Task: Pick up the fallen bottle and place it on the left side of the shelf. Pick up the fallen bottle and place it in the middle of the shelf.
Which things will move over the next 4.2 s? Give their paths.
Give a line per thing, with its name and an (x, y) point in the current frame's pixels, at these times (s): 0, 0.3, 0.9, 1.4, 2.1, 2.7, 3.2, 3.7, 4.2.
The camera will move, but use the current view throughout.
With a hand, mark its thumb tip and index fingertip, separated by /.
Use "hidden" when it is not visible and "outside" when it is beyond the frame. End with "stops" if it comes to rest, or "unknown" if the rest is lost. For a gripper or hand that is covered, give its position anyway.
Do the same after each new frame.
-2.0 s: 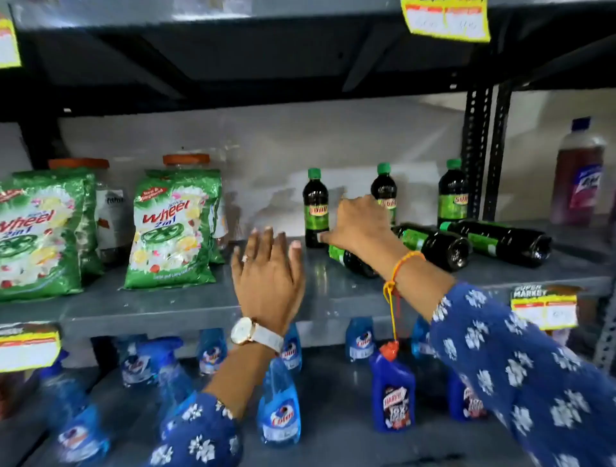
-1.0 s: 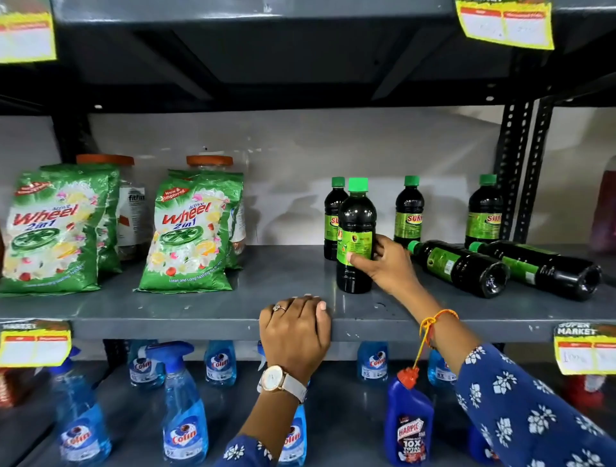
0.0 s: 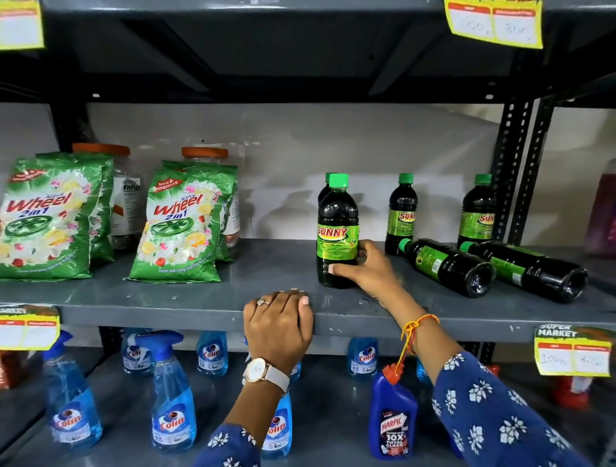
dark Sunny bottle with green cap: (447, 267) (447, 267) (447, 267) (447, 267) (452, 237) (447, 237) (439, 236) (438, 238) (445, 243)
left hand: (300, 297)/(301, 301) (301, 299)/(300, 304) (299, 296)/(298, 307) (394, 300)/(380, 287) (431, 301)/(418, 308) (430, 300)/(415, 305) (431, 300)/(415, 305) (434, 303)/(415, 310) (435, 303)/(408, 302)
right hand: (328, 268)/(345, 247) (325, 268)/(337, 251) (326, 287)/(333, 268) (414, 224)/(431, 227) (440, 248)/(458, 237) (423, 261)/(456, 253) (425, 268)/(435, 251) (425, 269)/(433, 251) (437, 279)/(437, 261)

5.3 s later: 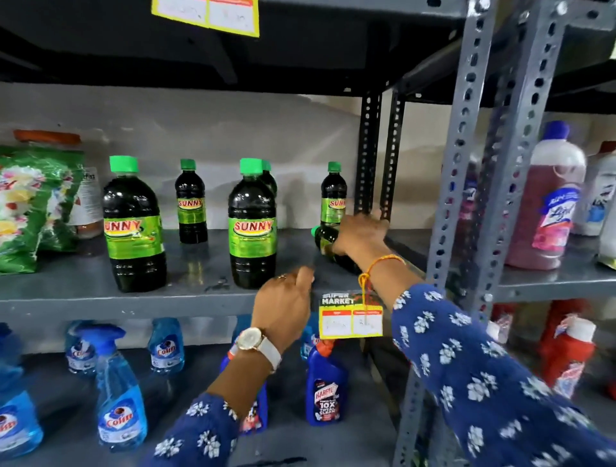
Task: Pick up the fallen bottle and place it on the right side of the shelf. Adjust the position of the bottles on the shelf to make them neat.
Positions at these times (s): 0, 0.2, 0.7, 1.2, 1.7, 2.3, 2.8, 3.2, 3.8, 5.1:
dark Sunny bottle with green cap: (339, 247) (341, 248) (352, 222) (353, 225) (351, 224) (353, 225) (360, 230) (363, 227) (363, 227) (359, 230)
left hand: (297, 301)/(303, 286) (300, 299)/(305, 290) (317, 279)/(311, 284) (324, 267)/(309, 293) (321, 269)/(309, 291) (319, 267)/(307, 290) (322, 268)/(309, 293) (227, 254)/(222, 244) (172, 261)/(121, 265) (283, 265)/(229, 253)
right hand: (329, 245)/(346, 225) (333, 250)/(350, 229) (339, 235)/(349, 226) (336, 248)/(362, 224) (345, 245)/(353, 226) (339, 250)/(353, 231) (347, 259)/(360, 240) (294, 234)/(333, 192) (232, 283)/(270, 251) (337, 271)/(353, 249)

